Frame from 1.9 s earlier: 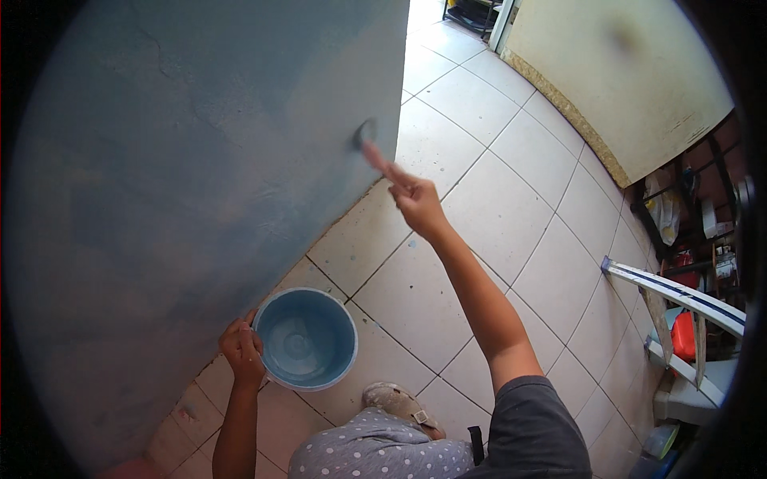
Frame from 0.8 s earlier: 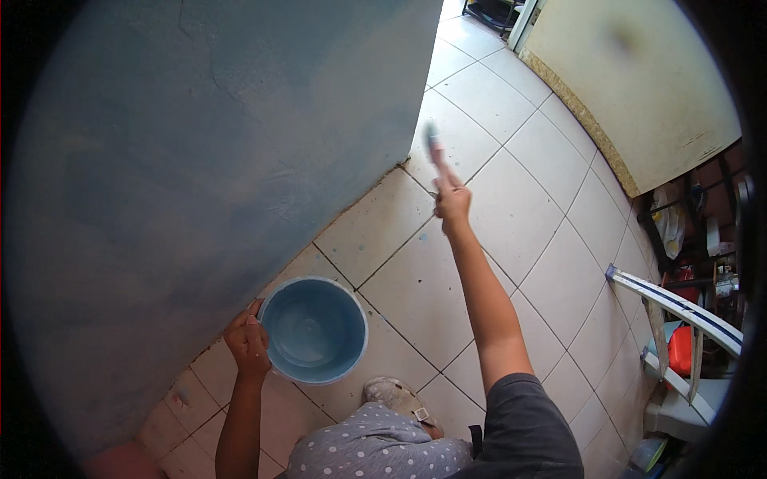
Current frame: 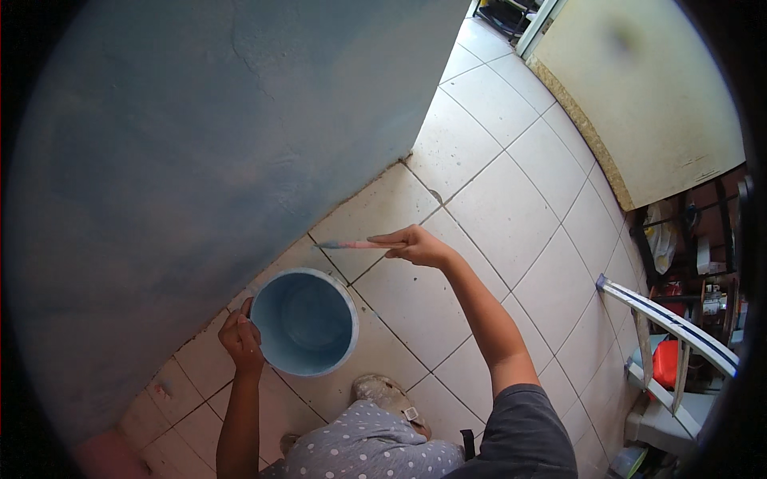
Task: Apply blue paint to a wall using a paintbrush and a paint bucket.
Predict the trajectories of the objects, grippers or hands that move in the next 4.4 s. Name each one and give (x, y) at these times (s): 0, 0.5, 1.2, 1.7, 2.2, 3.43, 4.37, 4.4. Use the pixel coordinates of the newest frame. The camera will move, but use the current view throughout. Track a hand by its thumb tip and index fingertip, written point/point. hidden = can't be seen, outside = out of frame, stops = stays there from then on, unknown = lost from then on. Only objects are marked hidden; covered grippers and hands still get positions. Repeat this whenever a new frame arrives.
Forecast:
pink-handled paintbrush: (362, 244) (371, 209) (419, 154) (414, 154) (375, 189) (513, 124) (415, 156) (418, 156)
left hand: (236, 316)/(251, 339) (236, 321)/(250, 343) (236, 319)/(250, 343) (237, 319)/(248, 341) (239, 319)/(248, 338) (249, 311)/(251, 323) (244, 302)/(251, 321) (243, 303)/(251, 322)
right hand: (386, 235)/(373, 219) (395, 219)/(392, 201) (443, 185)/(434, 167) (440, 186)/(432, 165) (412, 213)/(396, 188) (499, 127)/(493, 125) (426, 170)/(441, 191) (433, 169)/(448, 191)

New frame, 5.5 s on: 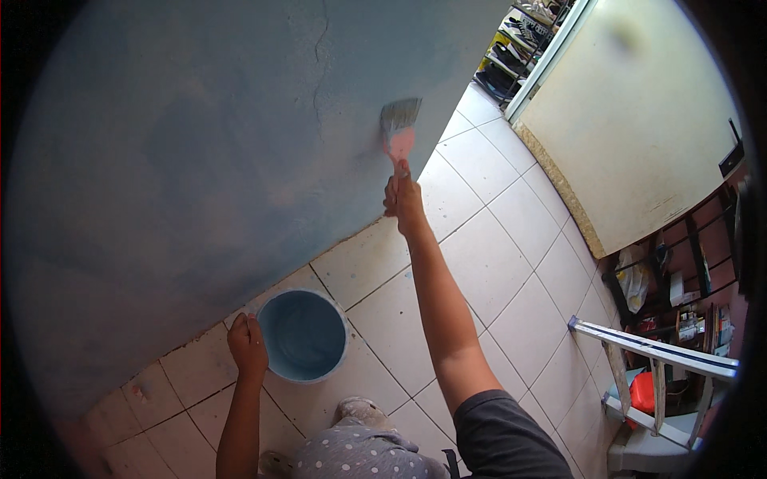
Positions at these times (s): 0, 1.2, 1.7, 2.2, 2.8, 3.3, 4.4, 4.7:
blue plastic paint bucket: (302, 335) (301, 337) (304, 335) (302, 335) (303, 336) (304, 336) (307, 335) (327, 340)
pink-handled paintbrush: (399, 151) (420, 179) (432, 208) (469, 154) (424, 189) (456, 176) (441, 198) (363, 303)
left hand: (250, 316)/(255, 331) (254, 317)/(257, 331) (257, 315)/(259, 327) (256, 316)/(257, 326) (254, 316)/(257, 328) (256, 318)/(259, 330) (258, 314)/(249, 316) (294, 327)/(283, 321)
right hand: (407, 160)/(398, 194) (424, 199)/(419, 228) (437, 215)/(433, 224) (473, 165)/(475, 176) (441, 199)/(447, 196) (470, 185)/(474, 192) (452, 211)/(456, 223) (397, 306)/(404, 307)

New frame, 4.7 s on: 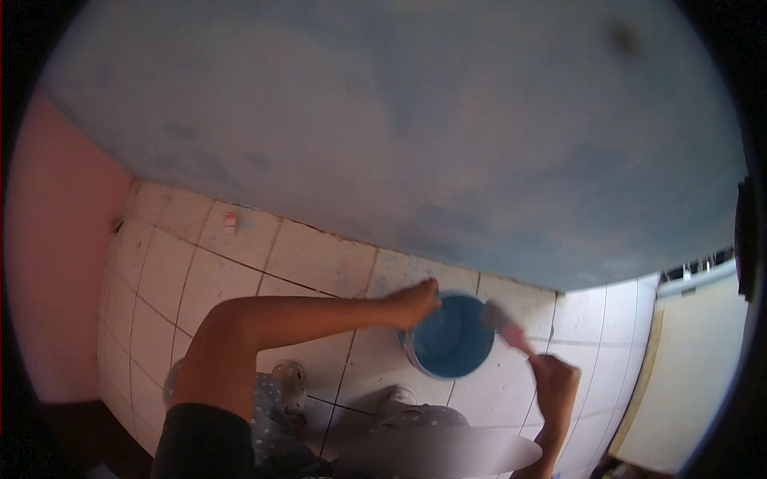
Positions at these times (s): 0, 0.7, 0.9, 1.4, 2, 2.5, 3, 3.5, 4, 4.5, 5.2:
blue plastic paint bucket: (449, 335) (312, 298) (283, 299) (234, 300) (186, 258) (132, 215) (82, 221) (106, 213) (115, 219) (112, 224) (124, 236)
pink-handled paintbrush: (516, 339) (344, 298) (272, 304) (255, 328) (195, 284) (147, 247) (86, 208) (105, 160) (99, 126) (104, 131) (93, 111)
left hand: (438, 305)/(429, 292) (285, 285)/(279, 281) (254, 289)/(251, 287) (207, 300)/(207, 292) (163, 262)/(163, 256) (113, 225)/(115, 224) (67, 232)/(68, 235) (94, 217)/(93, 212) (106, 216)/(105, 211) (103, 224)/(102, 220) (117, 236)/(115, 231)
right hand: (537, 360)/(537, 364) (373, 298)/(361, 293) (297, 304)/(279, 302) (260, 320)/(260, 320) (194, 278)/(201, 276) (144, 247)/(153, 240) (87, 210)/(92, 215) (102, 190)/(106, 184) (97, 155)/(103, 149) (108, 171)/(97, 138) (102, 144)/(84, 117)

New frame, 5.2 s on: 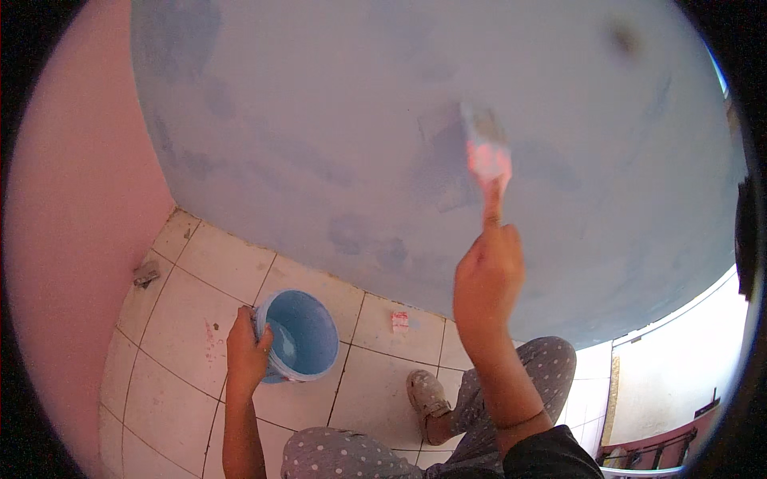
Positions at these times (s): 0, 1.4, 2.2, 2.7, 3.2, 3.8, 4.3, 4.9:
pink-handled paintbrush: (491, 174) (387, 221) (458, 231) (462, 182) (476, 282) (437, 311) (435, 227) (479, 219)
left hand: (269, 331)/(257, 319) (257, 338)/(246, 333) (256, 338)/(248, 333) (254, 336)/(245, 332) (254, 339)/(242, 334) (259, 343)/(243, 335) stops
right hand: (489, 243)/(507, 183) (391, 256)/(397, 264) (459, 258)/(457, 266) (473, 225)/(468, 234) (480, 306)/(471, 319) (436, 322)/(427, 336) (423, 256)/(410, 271) (468, 253)/(453, 264)

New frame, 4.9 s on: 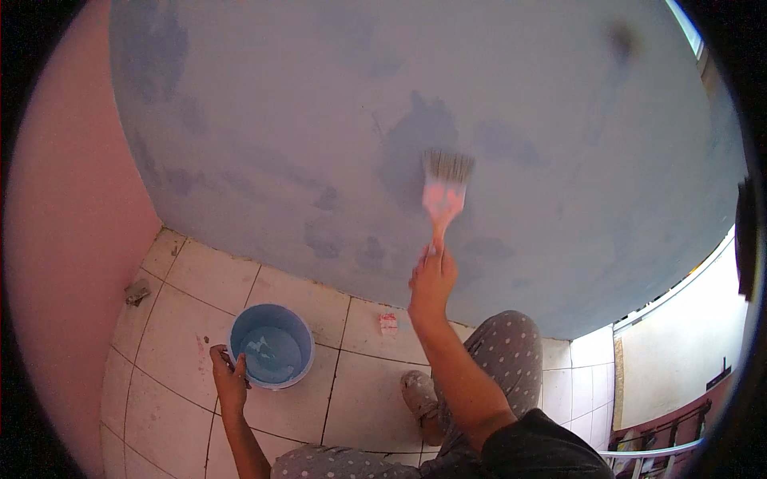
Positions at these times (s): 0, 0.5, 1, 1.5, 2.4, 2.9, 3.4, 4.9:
blue plastic paint bucket: (271, 346) (266, 351) (263, 354) (265, 356) (253, 370) (252, 370) (236, 392) (159, 293)
pink-handled paintbrush: (442, 210) (414, 169) (321, 312) (312, 265) (260, 396) (241, 394) (237, 371) (202, 260)
left hand: (241, 355)/(228, 348) (238, 361)/(224, 353) (238, 365)/(222, 358) (240, 372)/(227, 368) (229, 398)/(223, 394) (229, 399)/(223, 394) (207, 416)/(204, 410) (134, 310)/(131, 309)
right hand: (435, 244)/(421, 257) (397, 215)/(378, 228) (320, 310)/(316, 323) (330, 294)/(327, 299) (263, 382)/(262, 380) (244, 385)/(248, 378) (269, 359)/(255, 361) (200, 274)/(200, 274)

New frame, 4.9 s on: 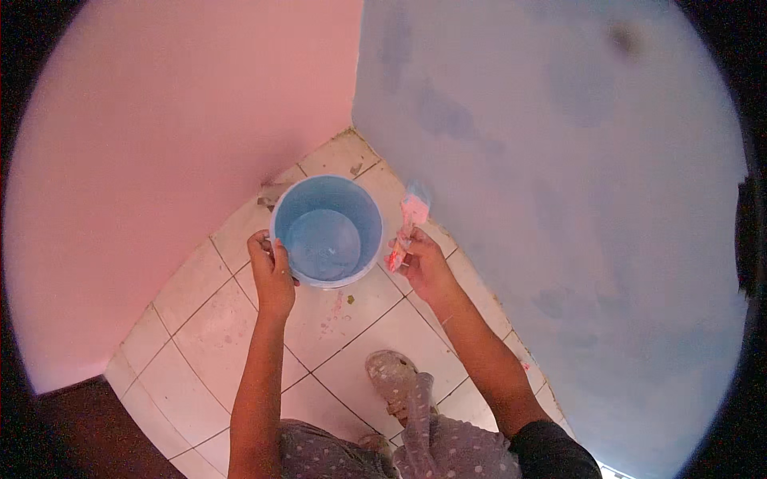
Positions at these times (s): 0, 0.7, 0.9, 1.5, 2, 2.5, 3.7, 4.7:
blue plastic paint bucket: (327, 231) (301, 241) stops
pink-handled paintbrush: (411, 219) (411, 196) (415, 204) (399, 216) (387, 203) (398, 194) (451, 173) (478, 207)
left hand: (278, 239)/(273, 232) (248, 251)/(248, 243) stops
right hand: (401, 237)/(399, 233) (390, 213)/(394, 209) (390, 222)/(396, 217) (378, 228)/(386, 225) (368, 217)/(377, 213) (373, 206)/(383, 200) (453, 174)/(444, 160) (484, 240)/(468, 220)

